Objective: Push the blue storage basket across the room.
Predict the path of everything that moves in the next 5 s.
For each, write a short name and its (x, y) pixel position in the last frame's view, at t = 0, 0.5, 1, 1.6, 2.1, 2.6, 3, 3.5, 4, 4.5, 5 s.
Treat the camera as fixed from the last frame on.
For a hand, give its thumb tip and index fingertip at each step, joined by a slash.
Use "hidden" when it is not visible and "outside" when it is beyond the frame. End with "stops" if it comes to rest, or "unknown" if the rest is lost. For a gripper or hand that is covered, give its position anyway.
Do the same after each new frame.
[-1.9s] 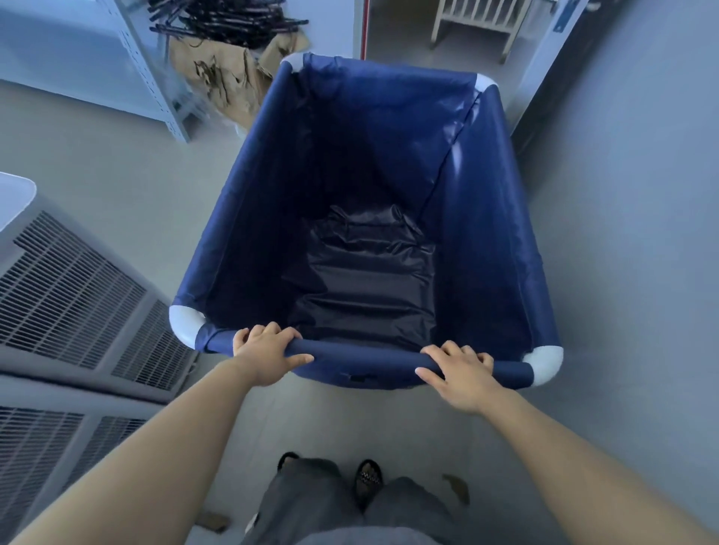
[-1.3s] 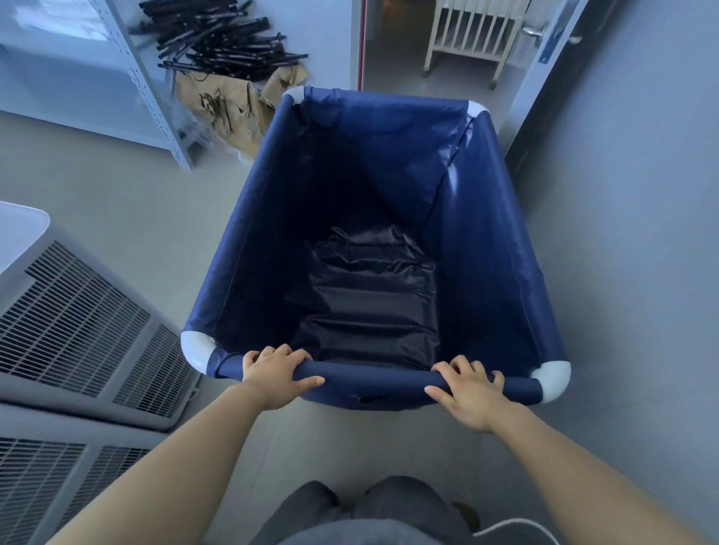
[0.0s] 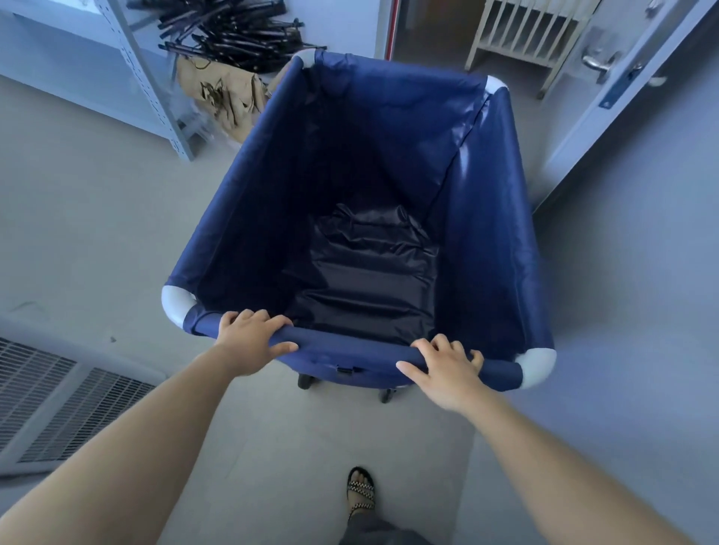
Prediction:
blue fabric storage basket cart: (376, 214) (382, 204) (361, 295) (370, 440) (391, 482) (387, 496) (366, 493) (311, 484) (324, 415) (356, 329) (328, 317)
left hand: (296, 338)/(289, 322) (308, 321)/(302, 308) (262, 441)/(257, 416) outside outside outside outside outside outside (243, 501)/(249, 469) (198, 464)/(214, 428)
right hand: (400, 359)/(413, 350) (404, 338)/(415, 332) (378, 468)/(393, 449) outside outside outside outside outside outside outside/(376, 520) (334, 518)/(372, 500)

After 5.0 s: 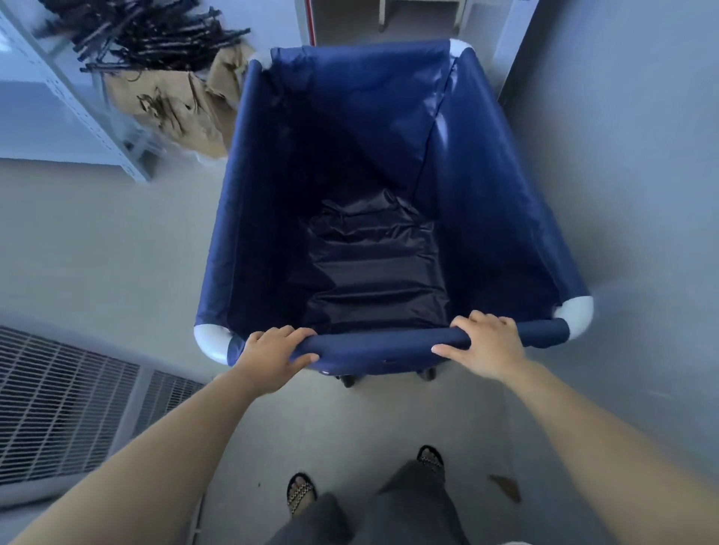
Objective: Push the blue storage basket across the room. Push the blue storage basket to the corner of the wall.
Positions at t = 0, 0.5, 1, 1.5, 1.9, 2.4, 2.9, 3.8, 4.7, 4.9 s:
blue fabric storage basket cart: (376, 206) (346, 241) (338, 259) (369, 264) (411, 278) (437, 283) (417, 288) (388, 304) (374, 321) (369, 322)
left hand: (314, 349)/(312, 328) (269, 391)/(268, 371) (268, 422)/(270, 405) (328, 441)/(322, 423) (384, 448)/(380, 444) (414, 467)/(405, 466) (379, 433)/(372, 433) (289, 394)/(280, 400) (272, 418)/(265, 415) (261, 417)/(252, 412)
right hand: (433, 344)/(453, 333) (386, 406)/(411, 388) (375, 446)/(397, 423) (442, 447)/(453, 424) (517, 451)/(515, 425) (568, 458)/(551, 427) (493, 440)/(496, 440) (420, 472)/(426, 489) (420, 517)/(422, 538) (405, 522)/outside

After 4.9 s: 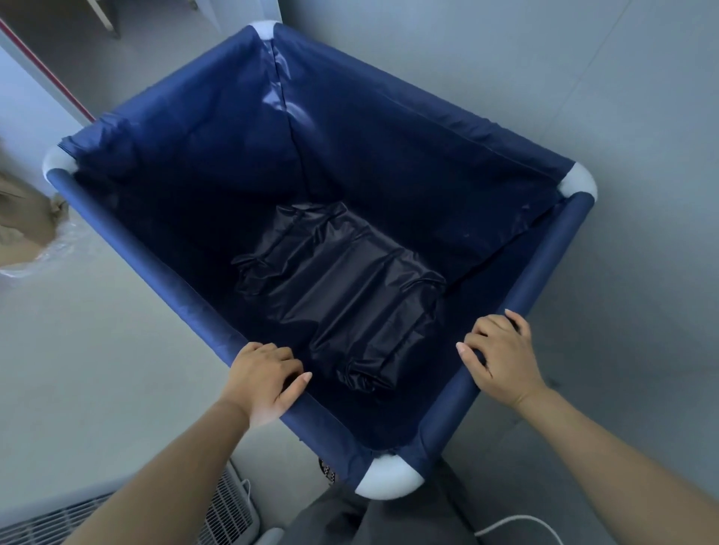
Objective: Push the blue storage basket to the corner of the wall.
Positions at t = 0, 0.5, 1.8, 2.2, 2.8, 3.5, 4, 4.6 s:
blue fabric storage basket cart: (333, 234) (317, 238) (267, 214) (264, 199) (284, 212) (281, 205) (257, 197) (229, 187)
left hand: (307, 369)/(294, 382) (281, 370)/(276, 378) (310, 331)/(314, 335) (357, 332)/(347, 325) (323, 333)/(334, 323) (251, 304)/(256, 308) (195, 266)/(177, 274) (143, 234)/(135, 242)
right hand: (461, 338)/(471, 357) (449, 335)/(460, 348) (353, 316)/(367, 323) (406, 255)/(424, 274) (449, 275)/(455, 276) (335, 320)/(342, 318) (288, 327)/(299, 332) (193, 273)/(217, 287)

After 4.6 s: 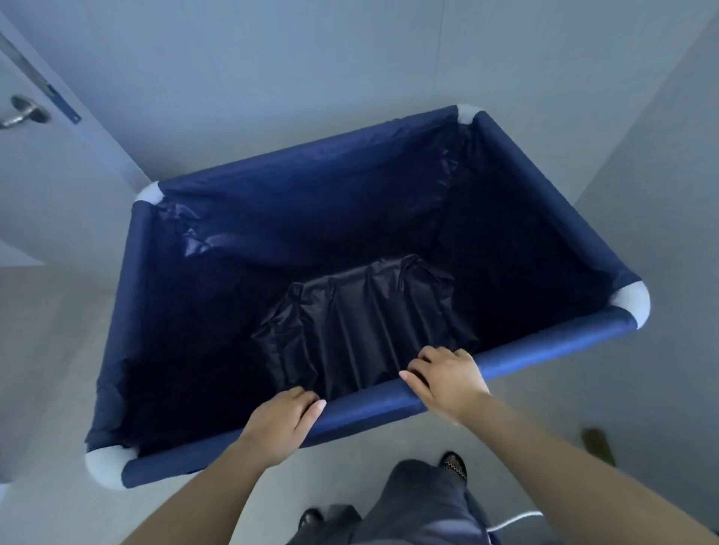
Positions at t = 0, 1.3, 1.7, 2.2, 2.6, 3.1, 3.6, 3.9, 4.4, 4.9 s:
blue fabric storage basket cart: (348, 290) (373, 334) (416, 330) (414, 327) (402, 318) (362, 292) (340, 288) (335, 268) (328, 240) (333, 227)
left hand: (319, 399)/(314, 417) (321, 477)/(304, 446) (393, 473)/(367, 447) (404, 471)/(379, 451) (325, 415)/(330, 404) (263, 353)/(272, 346) (223, 324)/(248, 320) (225, 307)/(254, 304) (246, 222)/(265, 218) (252, 213)/(267, 210)
right hand: (404, 371)/(411, 372) (448, 433)/(461, 465) (525, 418)/(525, 436) (506, 422)/(505, 441) (409, 417)/(405, 420) (339, 396)/(339, 401) (229, 372)/(245, 377) (219, 339)/(239, 351) (214, 293)/(245, 320) (230, 296)/(249, 316)

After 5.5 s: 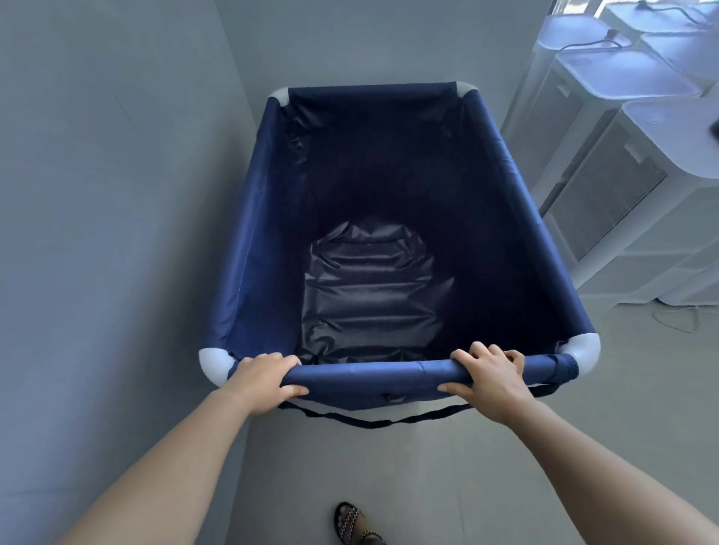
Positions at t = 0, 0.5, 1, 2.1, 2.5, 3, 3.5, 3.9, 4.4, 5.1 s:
blue fabric storage basket cart: (388, 238) (373, 245) (366, 223) (356, 194) (331, 194) (326, 193) (321, 187) (319, 186) stops
left hand: (306, 384)/(296, 374) (325, 400)/(313, 384) (321, 366)/(312, 346) (323, 328)/(323, 314) (271, 320)/(273, 308) (277, 316)/(275, 301) (263, 295)/(257, 309) (268, 287)/(256, 298) (264, 276)/(255, 290) (274, 295)/(270, 288)
right hand: (439, 380)/(451, 362) (454, 372)/(463, 351) (442, 343)/(453, 323) (418, 318)/(434, 308) (363, 322)/(382, 314) (370, 306)/(381, 310) (348, 301)/(367, 316) (348, 286)/(367, 303) (354, 279)/(367, 294) (354, 297)/(379, 296)

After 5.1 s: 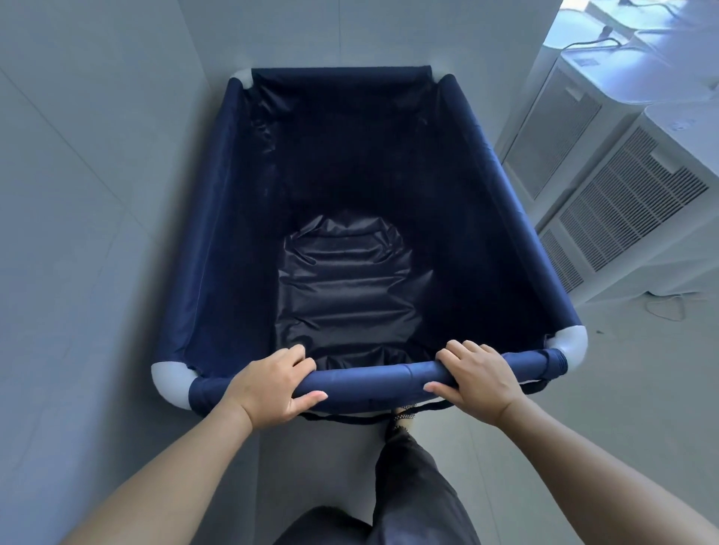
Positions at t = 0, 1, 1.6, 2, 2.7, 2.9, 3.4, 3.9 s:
blue fabric storage basket cart: (357, 230) (365, 225) (374, 238) (375, 235) (374, 229) (374, 231) (375, 232) (371, 223)
left hand: (323, 392)/(307, 371) (336, 380)/(309, 380) (336, 383)/(308, 378) (331, 389)/(308, 381) (337, 379)/(310, 380) (335, 379)/(310, 377) (336, 382)/(310, 379) (331, 391)/(312, 374)

